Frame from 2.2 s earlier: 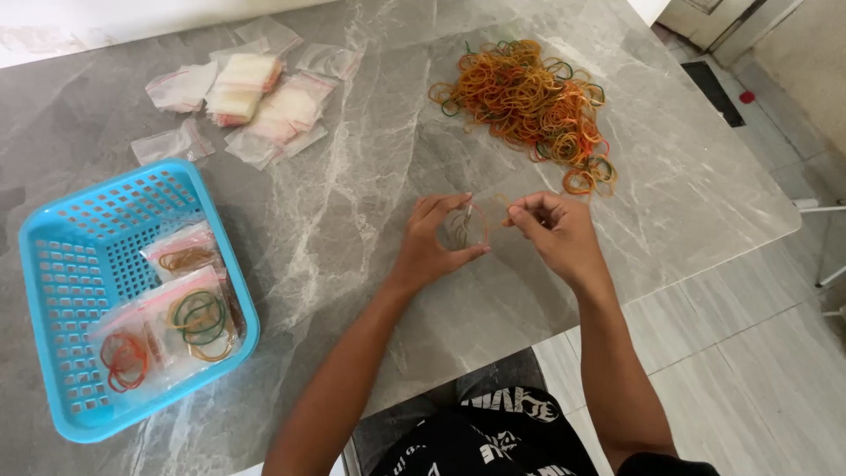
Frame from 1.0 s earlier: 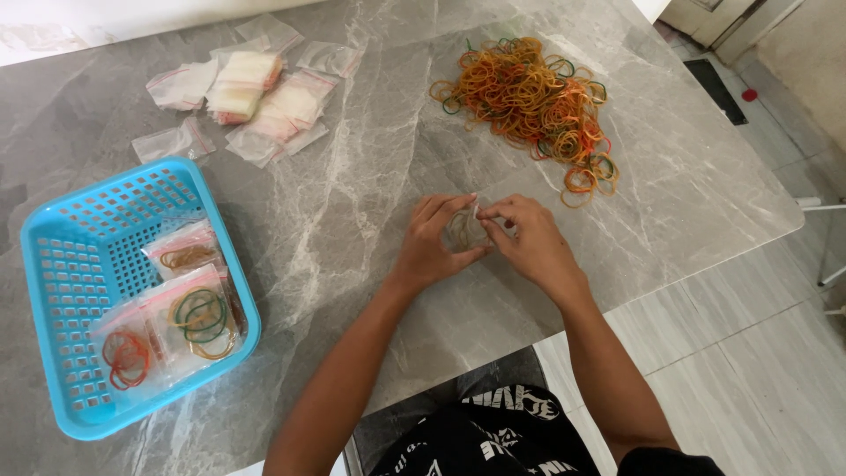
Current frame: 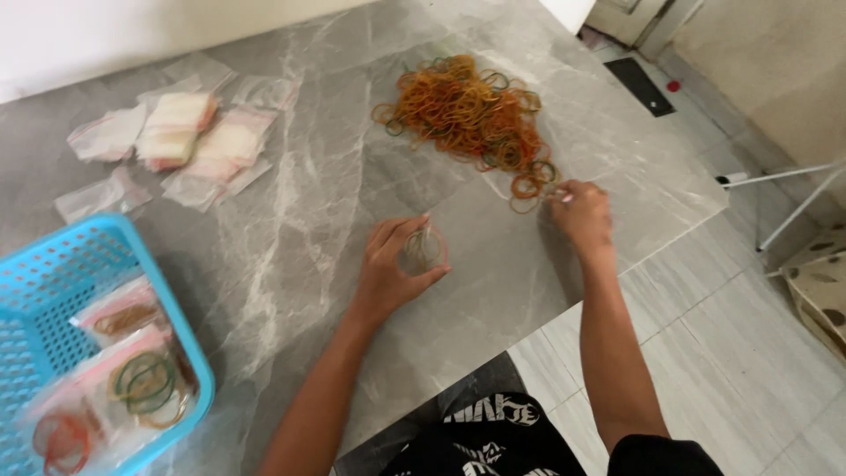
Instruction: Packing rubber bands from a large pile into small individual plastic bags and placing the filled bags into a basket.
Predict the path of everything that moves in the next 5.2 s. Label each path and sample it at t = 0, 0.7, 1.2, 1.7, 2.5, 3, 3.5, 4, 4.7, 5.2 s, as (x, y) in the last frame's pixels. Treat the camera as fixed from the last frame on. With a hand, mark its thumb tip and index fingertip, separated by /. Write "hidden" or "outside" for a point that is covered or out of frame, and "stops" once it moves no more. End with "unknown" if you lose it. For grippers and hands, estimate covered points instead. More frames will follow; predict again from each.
yellow rubber band: (554, 192) (491, 223) (450, 243) (433, 240) (429, 240) hidden hidden hidden hidden hidden
right hand: (556, 198)/(559, 191) (509, 217)/(507, 224) (459, 234)/(462, 240) (455, 233)/(458, 219) (436, 227)/(445, 232) (433, 231)/(436, 230) (440, 234)/(429, 229) (437, 235)/(421, 235) (526, 215)/(519, 201) (520, 216)/(527, 216)

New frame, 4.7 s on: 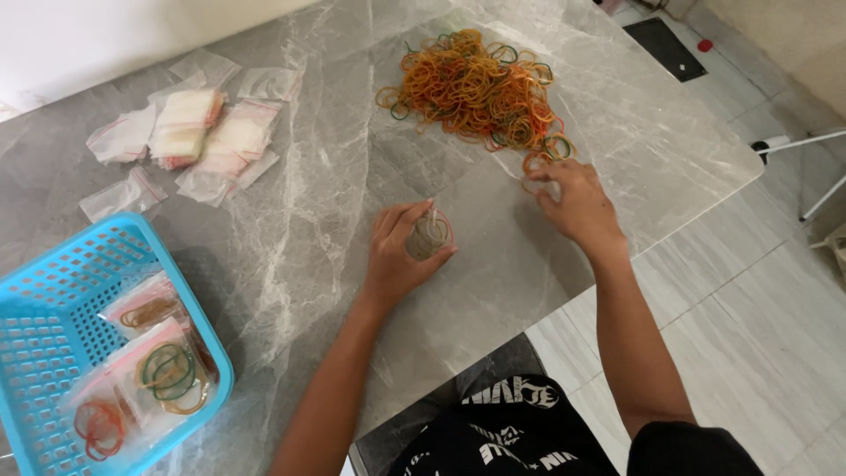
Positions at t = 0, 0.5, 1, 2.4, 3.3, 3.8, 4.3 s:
yellow rubber band: (534, 182) (535, 186) (531, 189) (436, 228) (429, 230) hidden hidden
right hand: (539, 195)/(532, 180) (534, 196)/(542, 196) (527, 202)/(532, 201) (449, 221)/(450, 228) (444, 218)/(432, 223) (436, 220)/(427, 227) (439, 222)/(439, 221)

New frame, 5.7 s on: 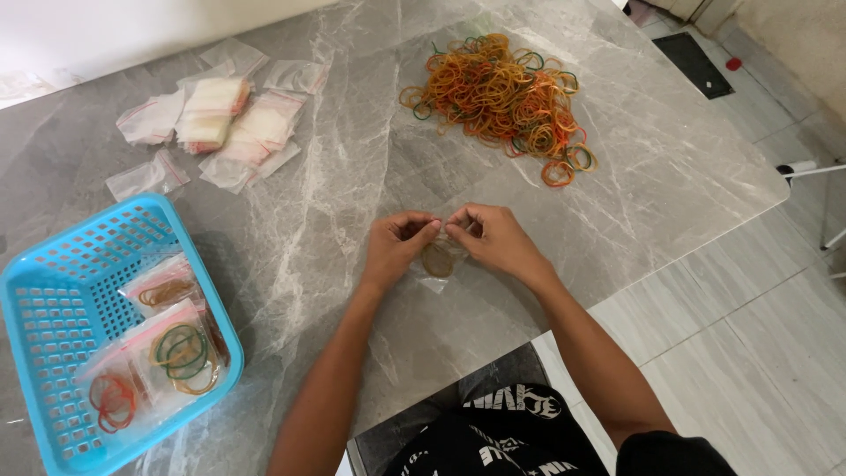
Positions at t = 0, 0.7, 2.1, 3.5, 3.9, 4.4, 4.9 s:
small clear zip bag: (436, 258) (434, 264) (426, 251) (134, 397) stops
left hand: (442, 224)/(440, 219) (442, 227)/(440, 227) (424, 215)/(422, 216) (321, 163)/(333, 183) (325, 172)/(336, 193) stops
right hand: (445, 229)/(449, 230) (437, 234)/(446, 236) (453, 239)/(455, 231) (123, 340)/(122, 323) (290, 136)/(290, 121) (304, 134)/(300, 133) (297, 141)/(303, 137)

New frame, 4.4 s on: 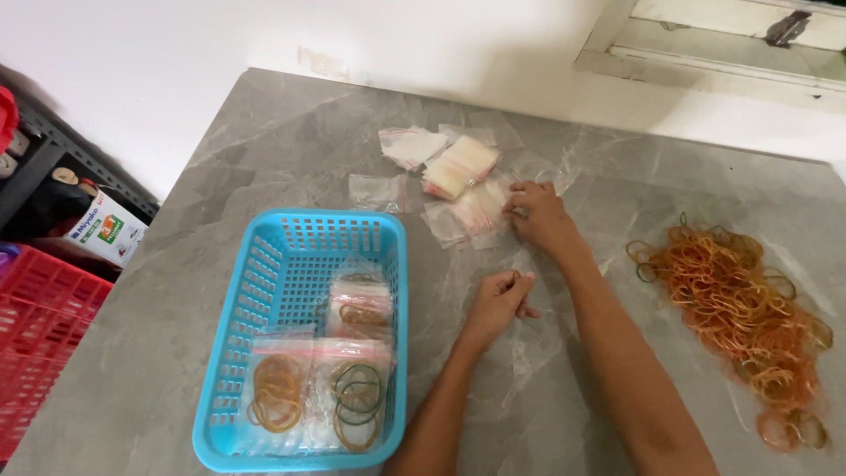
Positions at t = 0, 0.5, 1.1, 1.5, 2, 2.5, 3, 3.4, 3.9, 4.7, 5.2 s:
small clear zip bag: hidden (502, 206) (505, 208) (542, 278) (548, 316) (547, 332) (550, 331) (548, 336) (547, 341) (561, 341) (551, 337)
left hand: (533, 274)/(524, 299) (530, 273)/(521, 298) (530, 271)/(524, 295) (523, 277)/(529, 275) (528, 315)/(518, 306) (552, 329)/(540, 331) (565, 327)/(550, 330) (560, 328)/(544, 333) (562, 332)/(546, 336) (561, 341)/(556, 350) (546, 336)/(542, 345)
right hand: (510, 216)/(507, 213) (500, 219)/(507, 217) (514, 208)/(516, 210) (564, 278)/(557, 284) (601, 323)/(601, 311) (542, 355)/(560, 333) (548, 353)/(552, 342) (547, 351)/(550, 339) (554, 347)/(552, 345) (550, 360)/(554, 342) (559, 344)/(561, 335)

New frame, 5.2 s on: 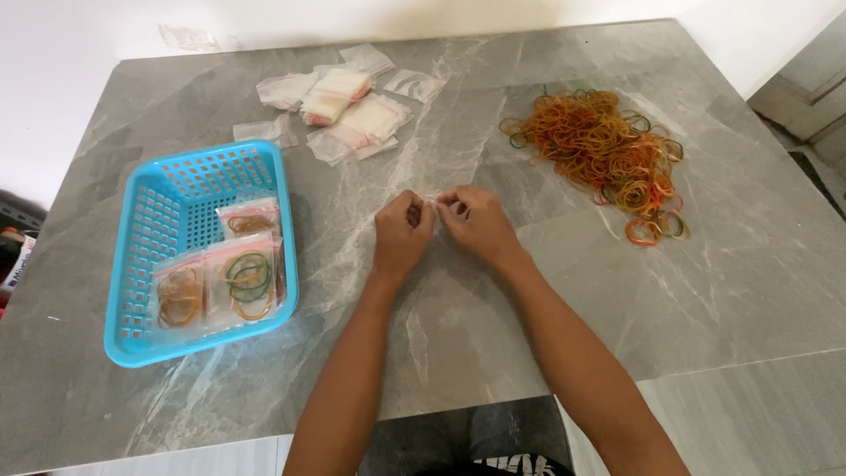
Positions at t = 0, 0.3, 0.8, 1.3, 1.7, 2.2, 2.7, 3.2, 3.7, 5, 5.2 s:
small clear zip bag: (431, 205) (427, 194) (432, 202) (440, 215) (443, 209) (468, 215) (500, 237) (500, 243) (513, 252) (500, 236) (496, 233)
left hand: (425, 203)/(423, 212) (425, 198)/(427, 222) (449, 213)/(422, 176) (463, 237)/(436, 177) (459, 224)/(438, 176) (488, 237)/(466, 186) (509, 261)/(497, 195) (474, 241)/(475, 218) (518, 277)/(520, 226) (520, 261)/(503, 206) (514, 256)/(498, 202)
right hand: (437, 207)/(437, 199) (436, 208)/(433, 199) (446, 203)/(454, 199) (450, 209)/(446, 206) (446, 204)/(443, 193) (478, 206)/(467, 204) (501, 255)/(508, 221) (518, 269)/(524, 234) (514, 271)/(517, 247) (632, 209)/(635, 209) (644, 197)/(645, 198)

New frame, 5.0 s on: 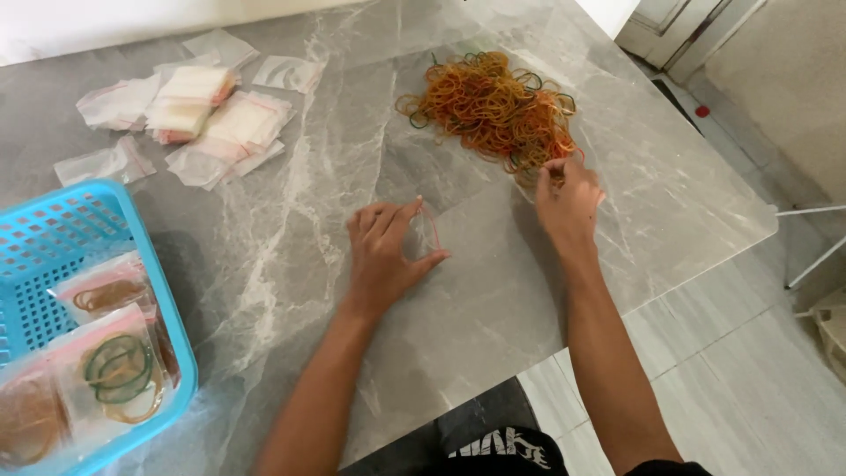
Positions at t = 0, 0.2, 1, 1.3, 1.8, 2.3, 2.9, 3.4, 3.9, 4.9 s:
yellow-brown rubber band: (556, 178) (564, 177) (442, 216) (443, 215) (432, 227) (424, 235) (423, 236) (417, 233) hidden hidden
yellow rubber band: hidden hidden (529, 194) (529, 194) (529, 194) (529, 194) (532, 194) (454, 212) (434, 226) (426, 232)
right hand: (543, 172)/(546, 172) (552, 161)/(554, 161) (451, 209)/(453, 207) (461, 207)/(460, 205) (444, 222)/(443, 220) (442, 221)/(443, 217) (529, 199)/(530, 198) (463, 201)/(467, 202) (447, 220)/(446, 223) (436, 230)/(438, 225)

